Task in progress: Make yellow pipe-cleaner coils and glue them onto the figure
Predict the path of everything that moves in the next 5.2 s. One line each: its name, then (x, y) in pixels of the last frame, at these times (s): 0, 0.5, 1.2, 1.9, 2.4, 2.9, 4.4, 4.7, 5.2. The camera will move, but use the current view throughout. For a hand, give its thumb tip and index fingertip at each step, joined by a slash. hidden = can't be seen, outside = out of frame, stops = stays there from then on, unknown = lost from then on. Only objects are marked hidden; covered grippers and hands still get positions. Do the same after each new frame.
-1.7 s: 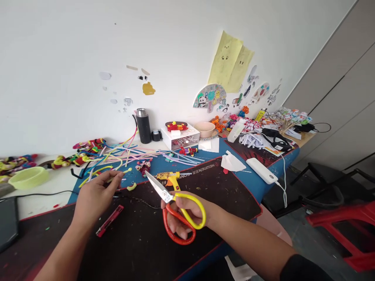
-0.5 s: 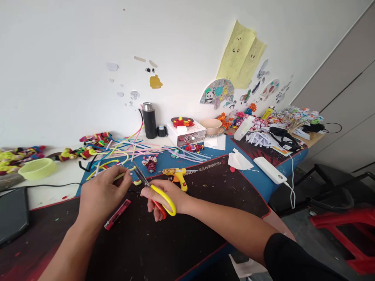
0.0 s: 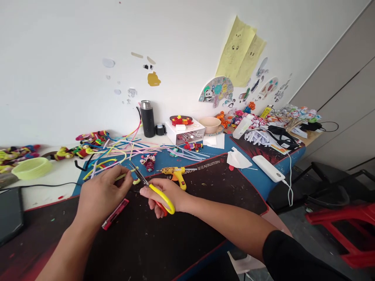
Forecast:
scissors with red and yellow handles: (151, 190) (152, 189) (153, 190) (153, 192) (154, 195) (154, 196) (213, 173) stops
small yellow pipe-cleaner coil: (135, 169) (136, 170) (138, 172) (135, 175) (137, 177) (137, 178) (162, 196) (164, 199) (146, 172)
left hand: (127, 173)/(127, 178) (130, 174)/(128, 179) (131, 175)/(128, 181) (132, 175)/(129, 181) (136, 177)/(132, 184) (137, 177)/(133, 183) (165, 192)/(165, 193) (166, 196)/(164, 200) (150, 172)/(144, 170)
right hand: (132, 192)/(145, 195) (133, 194)/(147, 195) (135, 197)/(148, 195) (140, 204)/(148, 197) (137, 205)/(149, 201) (138, 206)/(149, 202) (214, 177)/(212, 173) (205, 171)/(203, 169) (154, 171)/(154, 176)

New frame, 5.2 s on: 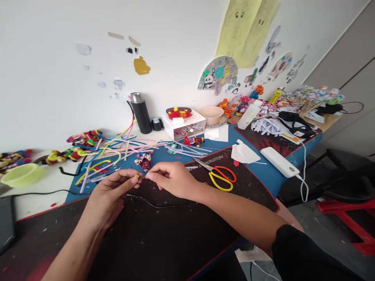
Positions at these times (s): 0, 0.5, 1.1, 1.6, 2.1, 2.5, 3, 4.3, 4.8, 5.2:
small yellow pipe-cleaner coil: (137, 176) (128, 174) (133, 174) (133, 173) (135, 175) stops
left hand: (140, 177)/(136, 174) (130, 172)/(128, 174) (136, 173)/(132, 170) (136, 170)/(131, 168) (138, 172)/(133, 169) stops
right hand: (146, 175)/(148, 180) (128, 164)/(128, 169) (137, 165)/(137, 169) (137, 170)/(136, 170) (136, 175)/(136, 174) (135, 177)/(137, 177) (130, 174)/(137, 174) (134, 173)/(137, 174) stops

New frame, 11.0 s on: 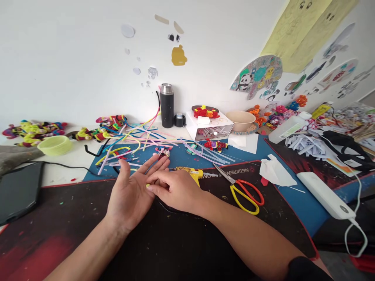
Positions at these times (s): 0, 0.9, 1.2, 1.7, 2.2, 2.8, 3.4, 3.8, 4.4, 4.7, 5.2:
small yellow pipe-cleaner coil: (148, 186) (154, 169) (152, 172) (152, 175) (155, 172) (155, 172) (154, 172) (157, 167) (156, 168) stops
left hand: (124, 154)/(156, 153) (158, 171)/(157, 172) (158, 174)/(155, 178) (157, 177)/(152, 183) (159, 172)/(155, 179) (159, 173)/(156, 177) (159, 174)/(155, 178) (160, 168)/(155, 169) (162, 168)/(159, 174) (161, 169)/(157, 174) (162, 173)/(155, 178)
right hand: (148, 188)/(144, 184) (153, 171)/(153, 170) (152, 175)/(151, 172) (148, 179)/(151, 176) (150, 176)/(156, 172) (152, 173)/(156, 171) (151, 174)/(157, 170) (158, 162)/(157, 163) (155, 169)/(155, 168) (154, 170)/(154, 170) (150, 173)/(156, 172)

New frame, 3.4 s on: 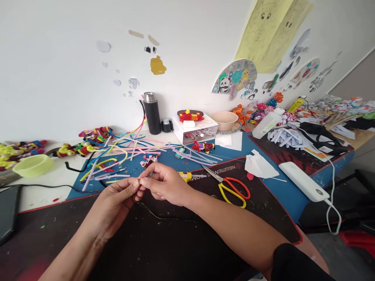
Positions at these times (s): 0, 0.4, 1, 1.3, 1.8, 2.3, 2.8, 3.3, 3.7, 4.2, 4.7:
left hand: (143, 182)/(141, 186) (145, 176)/(142, 177) (146, 176)/(146, 182) (145, 177)/(144, 182) (146, 181)/(141, 187) stops
right hand: (135, 183)/(142, 179) (142, 171)/(143, 171) (142, 178)/(142, 177) (140, 179)/(141, 178) (135, 183)/(143, 181) (134, 184)/(142, 179) (136, 182)/(140, 180) stops

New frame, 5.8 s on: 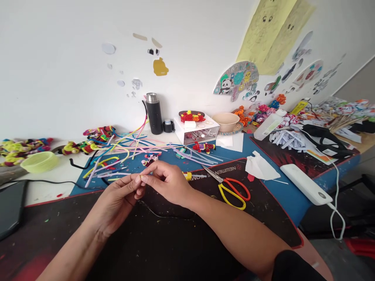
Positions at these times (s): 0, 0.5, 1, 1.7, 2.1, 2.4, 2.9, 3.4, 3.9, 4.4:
left hand: (145, 178)/(142, 184) (145, 177)/(145, 183) (143, 177)/(144, 184) (142, 176)/(143, 180) (143, 176)/(142, 181) (144, 175)/(143, 184) (139, 173)/(141, 177) (138, 172)/(141, 177) (145, 175)/(142, 182) (146, 176)/(143, 182)
right hand: (136, 179)/(140, 177) (136, 178)/(144, 176) (136, 180)/(143, 175) (141, 175)/(141, 174) (141, 176)/(141, 174) (141, 177)/(141, 174) stops

